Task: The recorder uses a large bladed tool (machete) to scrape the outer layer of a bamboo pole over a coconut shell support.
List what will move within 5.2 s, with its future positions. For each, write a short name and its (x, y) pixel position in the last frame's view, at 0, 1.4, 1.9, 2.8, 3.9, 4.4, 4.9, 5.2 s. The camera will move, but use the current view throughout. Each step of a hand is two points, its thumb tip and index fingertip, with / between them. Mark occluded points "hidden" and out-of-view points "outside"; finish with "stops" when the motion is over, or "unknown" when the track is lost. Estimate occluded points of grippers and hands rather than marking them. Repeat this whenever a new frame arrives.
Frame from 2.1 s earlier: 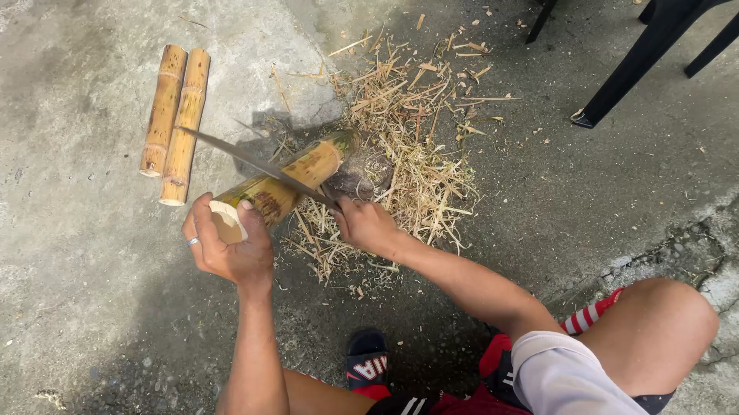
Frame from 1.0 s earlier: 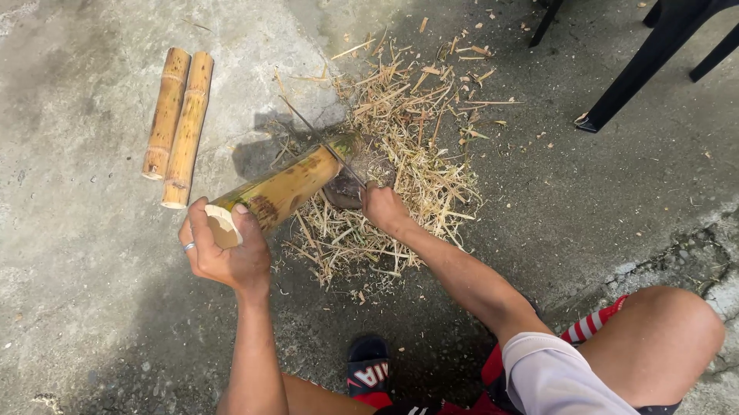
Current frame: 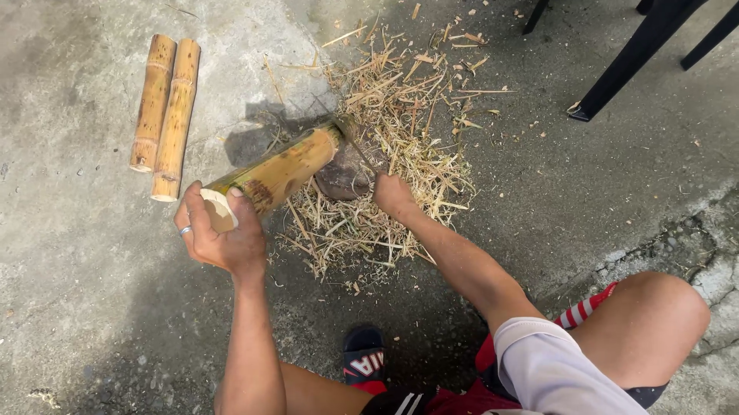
thick green-yellow bamboo tube: (274, 178) (275, 179) (270, 182) (264, 186) (267, 190) (282, 181) (300, 180) (300, 184)
long machete: (354, 146) (327, 145) (308, 151) (318, 154) (297, 168) (410, 223) (428, 228) (402, 193)
left hand: (233, 193)/(199, 184) (222, 194)/(182, 183) (213, 196)/(174, 186) (211, 197)/(171, 189) (227, 201)/(189, 190) (267, 210)/(211, 177) (289, 201)/(225, 168) (299, 207)/(234, 184)
right hand: (380, 188)/(380, 184) (353, 186)/(358, 187) (347, 189)/(354, 192) (358, 191)/(363, 187) (353, 192)/(360, 189) (410, 241)/(408, 242) (425, 255)/(423, 238) (425, 252)/(417, 239)

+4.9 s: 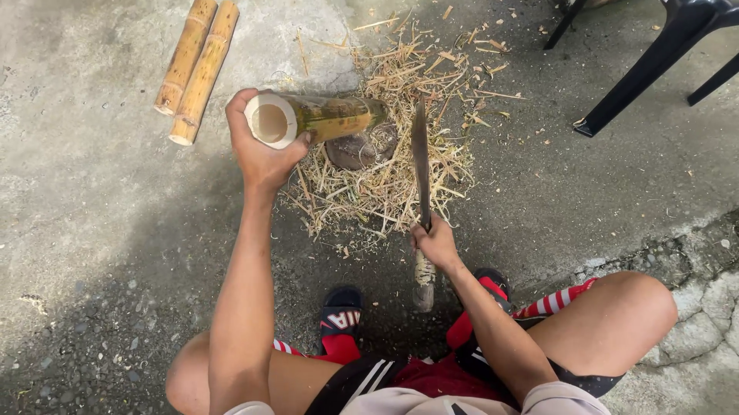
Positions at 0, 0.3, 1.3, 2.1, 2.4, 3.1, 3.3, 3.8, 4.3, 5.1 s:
thick green-yellow bamboo tube: (320, 119) (320, 119) (314, 147) (310, 137) (305, 139) (302, 136) (298, 140) (297, 137) (293, 137) (290, 138)
long machete: (424, 202) (406, 161) (286, 125) (259, 127) (261, 125) (254, 126) (280, 119) (268, 114) (323, 115) (323, 119)
left hand: (306, 135)/(258, 93) (315, 140)/(264, 106) (321, 168)/(255, 142) (299, 166)/(249, 145) (295, 163)/(247, 145) (289, 159)/(241, 141) (274, 159)/(229, 144) (282, 159)/(236, 143) (273, 160)/(226, 144) (265, 161)/(220, 145)
right hand: (416, 226)/(417, 211) (417, 217)/(411, 206) (339, 211)/(349, 208) (343, 205)/(345, 200) (353, 205)/(351, 204) (345, 194)/(345, 191) (355, 189)/(353, 188) (351, 183)/(351, 180) (369, 176)/(369, 168) (375, 174)/(376, 160)

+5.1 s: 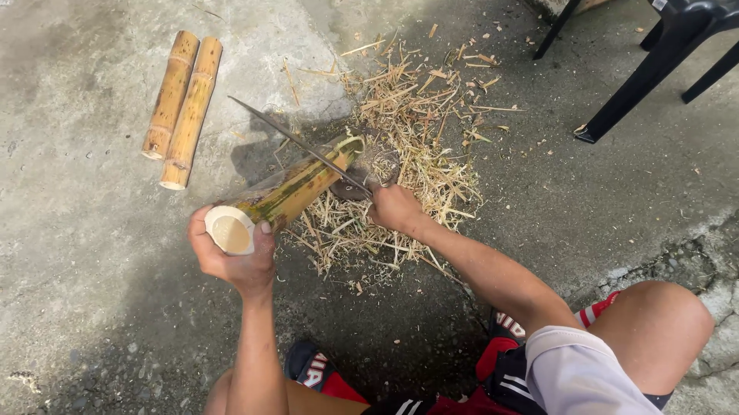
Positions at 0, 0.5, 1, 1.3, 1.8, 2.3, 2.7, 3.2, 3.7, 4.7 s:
thick green-yellow bamboo tube: (290, 193) (286, 194) (288, 192) (304, 198) (310, 198) (312, 191) (315, 183) (265, 211) (267, 216) (262, 227)
long machete: (318, 156) (338, 156) (400, 176) (385, 188) (262, 190) (266, 176) (290, 159) (343, 187) (255, 211) (240, 225)
left hand: (265, 222)/(214, 209) (265, 217)/(217, 208) (270, 219)/(210, 203) (299, 230)/(244, 209) (300, 224)/(245, 207) (294, 217)/(252, 201) (316, 219)/(264, 189) (272, 231)/(220, 203) (265, 241)/(218, 214) (268, 257)/(221, 241)
right hand: (377, 207)/(376, 192) (394, 203)/(390, 193) (418, 227)/(421, 219) (399, 251)/(408, 246) (343, 258)/(357, 255) (355, 255)/(360, 254) (345, 255)/(357, 249) (378, 267)/(388, 259) (321, 271)/(325, 264) (317, 268)/(321, 266)

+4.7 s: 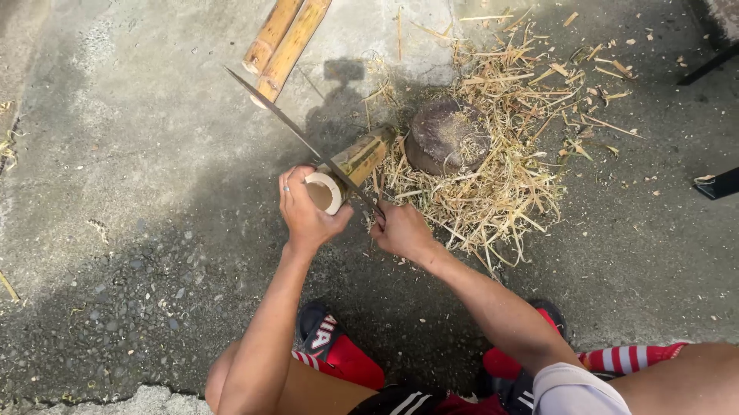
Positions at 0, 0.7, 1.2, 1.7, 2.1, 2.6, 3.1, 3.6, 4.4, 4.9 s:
long machete: (322, 158) (341, 150) (332, 159) (351, 151) (364, 151) (318, 166) (345, 158) (361, 156) (363, 158) (377, 156)
left hand: (344, 199)/(310, 169) (342, 199)/(307, 167) (339, 200)/(303, 169) (332, 198)/(297, 170) (334, 200)/(299, 170) (336, 204)/(305, 172) (336, 206)/(304, 173) (336, 206)/(303, 174) (330, 205)/(296, 173) (327, 204)/(293, 174)
right hand: (380, 224)/(384, 224) (390, 218)/(391, 216) (388, 210)/(390, 209) (395, 204)/(397, 204) (403, 207)/(405, 199) (384, 226)/(385, 224) (388, 220)/(392, 215) (402, 213)/(397, 210) (396, 211)/(393, 207) (408, 207)/(408, 202)

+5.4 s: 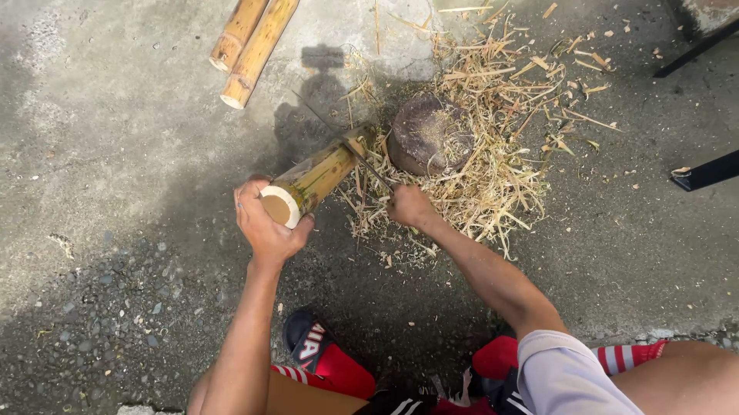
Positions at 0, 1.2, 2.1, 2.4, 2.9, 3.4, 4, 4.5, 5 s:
thick green-yellow bamboo tube: (316, 176) (315, 173) (316, 175) (315, 174) (311, 176) (311, 201) (314, 199) (310, 199) (302, 198)
long machete: (356, 153) (328, 159) (321, 160) (341, 155) (355, 153) (289, 187) (274, 186) (304, 180) (329, 174)
left hand: (305, 212)/(265, 184) (311, 209)/(268, 186) (310, 209)/(265, 182) (309, 209)/(265, 183) (305, 206)/(262, 182) (297, 230)/(267, 195) (298, 228)/(263, 195) (296, 226)/(263, 195) (282, 226)/(241, 197)
right hand: (398, 207)/(396, 204) (383, 225)/(379, 222) (372, 230)/(373, 228) (377, 219)/(383, 216) (392, 217)/(393, 212) (360, 256)/(367, 252) (351, 260)/(360, 260) (355, 252)/(359, 249) (366, 245)/(373, 240)

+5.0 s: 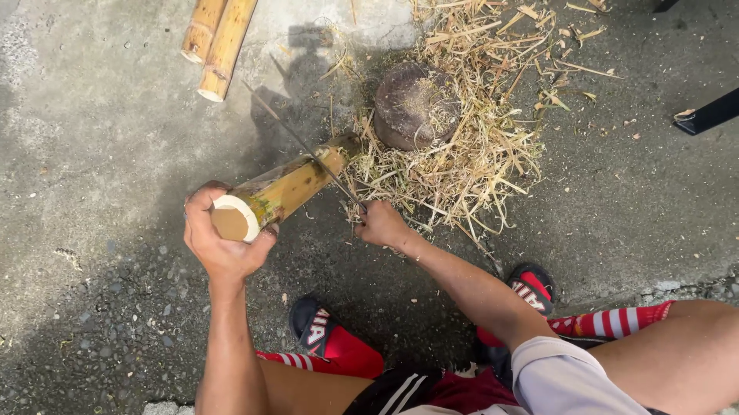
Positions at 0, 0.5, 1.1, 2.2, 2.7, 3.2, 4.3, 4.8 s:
long machete: (316, 159) (328, 163) (295, 178) (324, 162) (329, 156) (357, 185) (304, 171) (335, 166)
left hand: (267, 219)/(220, 195) (264, 222)/(217, 196) (264, 218)/(217, 192) (256, 215)/(210, 194) (258, 212)/(208, 194) (256, 214)/(209, 196) (257, 212)/(209, 194) (288, 206)/(247, 176)
right hand: (361, 227)/(368, 222) (372, 226)/(375, 221) (360, 234)/(362, 230) (364, 220)/(364, 213) (374, 226)/(376, 216) (383, 230)/(390, 223) (353, 235)/(356, 227) (372, 232)/(376, 227)

